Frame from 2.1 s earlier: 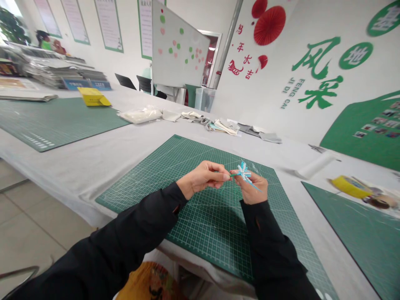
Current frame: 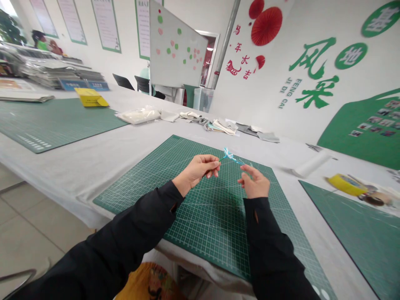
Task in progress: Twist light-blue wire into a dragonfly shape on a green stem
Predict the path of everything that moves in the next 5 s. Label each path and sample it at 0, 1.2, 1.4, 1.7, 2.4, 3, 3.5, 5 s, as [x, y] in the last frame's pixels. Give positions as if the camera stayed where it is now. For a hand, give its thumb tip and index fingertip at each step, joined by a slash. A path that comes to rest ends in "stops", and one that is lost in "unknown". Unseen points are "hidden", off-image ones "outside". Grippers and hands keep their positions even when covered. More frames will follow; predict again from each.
light-blue wire dragonfly on green stem: [227, 155] [228, 155] [229, 156] [222, 150] [219, 147] [217, 150] [221, 156] [230, 163]
left hand: [222, 163]/[219, 166] [224, 164]/[221, 166] [224, 165]/[222, 167] [220, 161]/[218, 161] [216, 158]/[216, 160] [214, 159]/[212, 161] [214, 163]/[214, 164] [220, 169]/[220, 170]
right hand: [243, 171]/[243, 166] [245, 164]/[239, 167] [228, 169]/[222, 172] [226, 172]/[221, 177] [224, 173]/[221, 175] [221, 177]/[215, 178] [229, 175]/[227, 174] [243, 170]/[241, 170]

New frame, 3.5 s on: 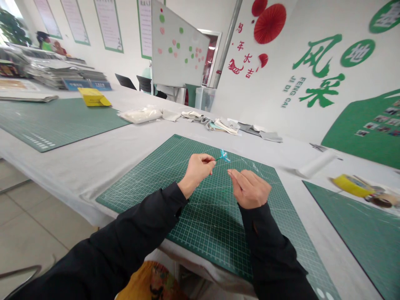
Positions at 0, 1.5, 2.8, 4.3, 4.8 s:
light-blue wire dragonfly on green stem: [223, 156] [232, 162] [226, 154] [230, 155] [234, 161]
left hand: [215, 162]/[216, 163] [222, 168]/[222, 170] [218, 163]/[217, 164] [221, 165]/[220, 167] [225, 170]/[223, 171]
right hand: [231, 174]/[229, 174] [245, 169]/[243, 170] [293, 182]/[296, 170] [224, 173]/[225, 184] [248, 163]/[247, 172]

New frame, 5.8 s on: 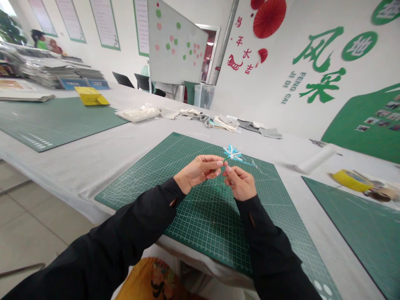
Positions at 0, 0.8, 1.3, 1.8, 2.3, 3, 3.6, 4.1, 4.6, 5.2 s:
light-blue wire dragonfly on green stem: [231, 154] [242, 174] [245, 184] [244, 178] [232, 151] [231, 150] [228, 150] stops
left hand: [224, 163]/[224, 165] [228, 179]/[227, 181] [229, 186]/[229, 188] [230, 182]/[228, 184] [224, 160]/[221, 163] [224, 159]/[221, 161] [221, 157]/[220, 158] stops
right hand: [227, 167]/[224, 176] [228, 166]/[227, 174] [226, 168]/[223, 174] [227, 167]/[225, 172] [232, 165]/[229, 171] [233, 164]/[230, 171] [230, 165]/[228, 173] stops

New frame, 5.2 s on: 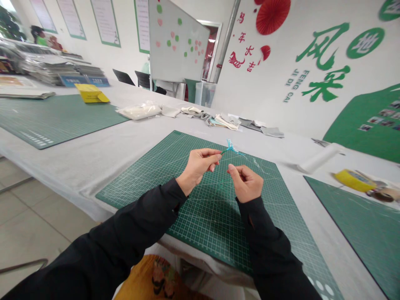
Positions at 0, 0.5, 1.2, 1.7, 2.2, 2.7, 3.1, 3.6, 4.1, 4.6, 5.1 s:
light-blue wire dragonfly on green stem: [230, 148] [230, 147] [226, 151] [229, 154] [229, 155] [223, 152] [225, 165] [234, 199] [244, 219] [248, 186] [227, 140]
left hand: [223, 156]/[222, 155] [223, 156]/[221, 156] [218, 158]/[219, 157] [219, 160]/[221, 160] [219, 160]/[220, 160] [214, 158]/[215, 158] [214, 165]/[218, 168] [219, 189]/[224, 193] [229, 207]/[232, 208] [233, 185]/[233, 184] [219, 150]/[218, 150]
right hand: [230, 166]/[228, 173] [230, 166]/[228, 173] [229, 170]/[227, 172] [235, 168]/[234, 168] [237, 168]/[236, 166] [246, 167]/[244, 164] [249, 165]/[249, 163] [256, 163]/[255, 160] [242, 163]/[241, 162] [247, 162]/[247, 162] [245, 164]/[245, 163]

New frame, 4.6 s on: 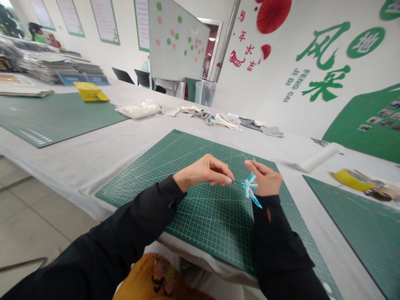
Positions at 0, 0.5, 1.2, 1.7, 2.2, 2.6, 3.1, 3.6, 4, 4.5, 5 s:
light-blue wire dragonfly on green stem: [248, 185] [227, 139] [210, 133] [207, 133] [210, 135] [222, 141] [238, 153] [226, 143] [220, 141] stops
left hand: [233, 183]/[233, 183] [219, 149]/[218, 149] [206, 144]/[205, 143] [204, 144]/[202, 144] [206, 145]/[204, 145] [216, 151]/[215, 150] [227, 159]/[227, 159] [219, 151]/[218, 151] stops
right hand: [247, 161]/[247, 161] [245, 163]/[245, 162] [233, 171]/[228, 175] [233, 173]/[229, 181] [249, 165]/[246, 170] [254, 159]/[254, 157] [245, 162]/[241, 161] [234, 166]/[228, 168] [232, 167]/[226, 169] [226, 168]/[222, 171] [227, 169]/[222, 172]

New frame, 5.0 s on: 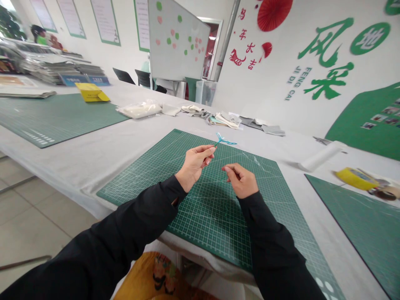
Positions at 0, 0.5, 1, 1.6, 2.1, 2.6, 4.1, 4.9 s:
light-blue wire dragonfly on green stem: [221, 140] [221, 141] [221, 140] [221, 141] [220, 141] [220, 140] [238, 185] [241, 173]
left hand: [217, 149]/[216, 149] [218, 148]/[216, 151] [217, 148]/[216, 150] [217, 149]/[215, 151] [215, 150]/[215, 149] [213, 149]/[215, 147] [225, 178]/[230, 183] [227, 171]/[229, 171]
right hand: [227, 168]/[222, 171] [227, 168]/[222, 171] [226, 168]/[221, 172] [225, 168]/[221, 172] [225, 168]/[221, 172] [227, 169]/[224, 171] [251, 160]/[249, 161] [252, 159]/[251, 161]

